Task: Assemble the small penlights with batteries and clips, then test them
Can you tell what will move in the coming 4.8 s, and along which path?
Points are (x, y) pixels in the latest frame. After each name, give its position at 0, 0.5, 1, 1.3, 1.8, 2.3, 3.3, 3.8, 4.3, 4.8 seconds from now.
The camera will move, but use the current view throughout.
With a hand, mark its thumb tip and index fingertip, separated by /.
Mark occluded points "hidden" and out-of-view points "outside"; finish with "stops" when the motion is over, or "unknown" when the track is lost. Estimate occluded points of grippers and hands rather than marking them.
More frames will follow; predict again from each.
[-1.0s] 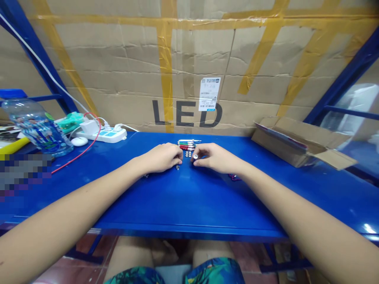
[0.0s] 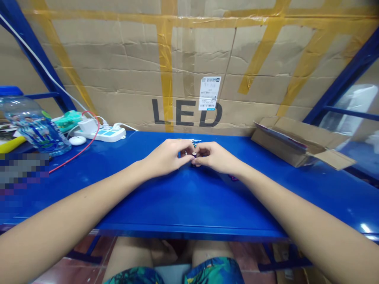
purple penlight body: (194, 157) (184, 142) (176, 141) (180, 145) (188, 147) (185, 151) (187, 152) (189, 153) stops
small silver end cap: (178, 167) (178, 167) (183, 160) (187, 155) (193, 147) (193, 152) stops
left hand: (192, 157)/(194, 155) (184, 134)/(185, 133) (181, 130)/(183, 130) (185, 139)/(188, 136) (191, 150)/(193, 149) (191, 154)/(191, 153) (193, 153)/(193, 154) (191, 155)/(191, 156) (192, 153)/(192, 160) (193, 153)/(192, 156)
right hand: (192, 162)/(195, 160) (187, 158)/(188, 157) (180, 173)/(180, 178) (187, 170)/(187, 171) (193, 148)/(195, 146) (193, 151)/(194, 155) (195, 154)/(202, 162) (195, 155)/(201, 164) (197, 154)/(201, 163) (196, 152)/(204, 161)

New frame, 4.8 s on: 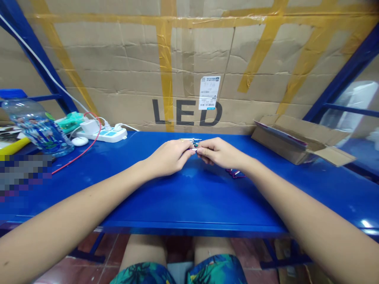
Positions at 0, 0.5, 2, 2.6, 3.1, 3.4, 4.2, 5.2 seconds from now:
purple penlight body: (192, 150) (182, 144) (188, 149) (189, 150) (190, 149) (190, 150) (191, 150) (194, 149)
small silver end cap: (196, 150) (191, 142) (193, 150) (195, 150) (196, 149) (195, 150) hidden hidden
purple carabiner clip: (229, 171) (228, 167) (195, 149) (199, 147) (201, 148) (201, 149) (200, 159) hidden
left hand: (194, 152)/(193, 154) (189, 145)/(189, 146) (190, 151)/(187, 154) (192, 152)/(189, 155) (193, 149)/(192, 150) (191, 152)/(192, 151) (191, 150)/(193, 149) (159, 113)/(183, 127)
right hand: (197, 150)/(204, 159) (221, 164)/(227, 166) (194, 148)/(196, 150) (196, 151)/(203, 148) (200, 150)/(205, 151) (199, 150)/(203, 152) (193, 153)/(191, 161) (196, 152)/(195, 155)

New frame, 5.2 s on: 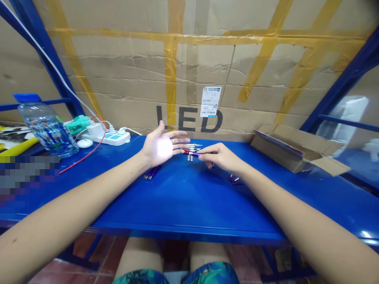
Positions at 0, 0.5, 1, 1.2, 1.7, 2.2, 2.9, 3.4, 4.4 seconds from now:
purple penlight body: (196, 155) (196, 154) (197, 153) (197, 153) (198, 152) (199, 152) (206, 147) (204, 147) (203, 145)
left hand: (164, 120)/(186, 134) (166, 120)/(188, 136) (169, 122)/(189, 137) (168, 122)/(189, 137) (170, 124)/(190, 139) (170, 123)/(190, 139) (169, 123)/(191, 139) (170, 123)/(191, 139) (176, 134)/(177, 136)
right hand: (198, 157)/(196, 161) (199, 155)/(195, 155) (199, 154)/(193, 154) (199, 154)/(193, 153) (199, 155)/(193, 154) (200, 154)/(194, 154) (206, 148)/(203, 151) (205, 147)/(205, 154) (207, 146)/(204, 151)

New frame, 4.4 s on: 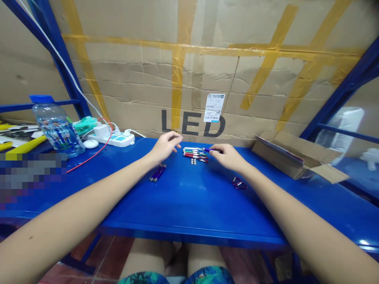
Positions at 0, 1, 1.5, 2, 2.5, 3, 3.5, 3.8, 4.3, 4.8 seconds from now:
purple penlight body: (208, 150) (189, 146) stops
purple penlight body: (159, 174) (159, 174) (159, 174) (159, 174) (159, 174) (163, 177) (190, 162) (204, 154) (203, 158) (203, 160)
small silver end cap: (165, 166) (165, 166) (165, 166) (165, 166) (164, 166) (164, 166) (169, 165) (181, 172) (192, 175) (192, 175)
left hand: (182, 138)/(182, 140) (165, 149)/(172, 145) (165, 150)/(172, 148) (162, 152)/(171, 148) (165, 153)/(169, 155) (165, 162)/(166, 164) (171, 164)/(167, 163) (183, 172)/(176, 168) (195, 172)/(196, 164) (194, 174)/(192, 168)
right hand: (210, 151)/(207, 155) (193, 146)/(189, 145) (193, 146)/(188, 145) (193, 144)/(189, 144) (165, 177)/(158, 172) (162, 179)/(166, 178) (171, 181)/(174, 182) (202, 161)/(198, 153) (202, 160)/(198, 158) (201, 162)/(199, 160)

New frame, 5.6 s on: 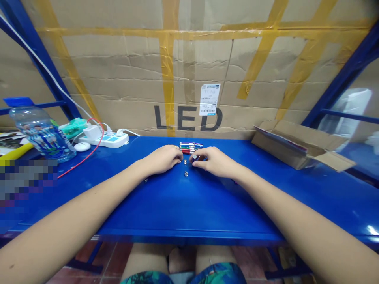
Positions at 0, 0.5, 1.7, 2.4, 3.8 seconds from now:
silver button battery: (180, 160) (191, 155) hidden hidden hidden
left hand: (179, 160)/(182, 162) (188, 155)/(189, 155) (188, 160)/(195, 162) (185, 161)/(189, 163) (187, 164)/(188, 167)

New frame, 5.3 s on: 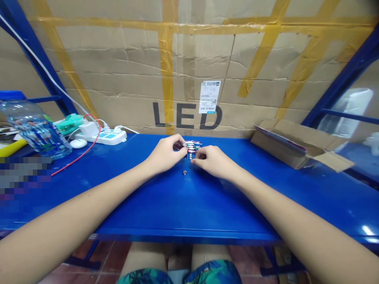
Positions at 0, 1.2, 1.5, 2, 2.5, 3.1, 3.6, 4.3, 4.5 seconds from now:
purple penlight body: (179, 147) (189, 152) (188, 153) (191, 150) (191, 156) (192, 157) (193, 151) (193, 152) (192, 157)
small silver end cap: (184, 172) (194, 150) (194, 152) (194, 150) (196, 156) (197, 157) (196, 152) (196, 153) (197, 157)
left hand: (186, 149)/(186, 148) (190, 152)/(190, 153) (190, 154)/(192, 154) (191, 149)/(191, 154) (192, 159)/(190, 161) (194, 158)/(196, 160) (194, 152)/(194, 158) (194, 152)/(193, 158) (193, 158)/(194, 160)
right hand: (191, 162)/(196, 165) (193, 149)/(196, 153) (195, 151)/(197, 160) (195, 150)/(198, 159) (196, 156)/(199, 164) (200, 156)/(197, 164) (198, 153)/(202, 160) (199, 154)/(203, 161) (201, 155)/(205, 163)

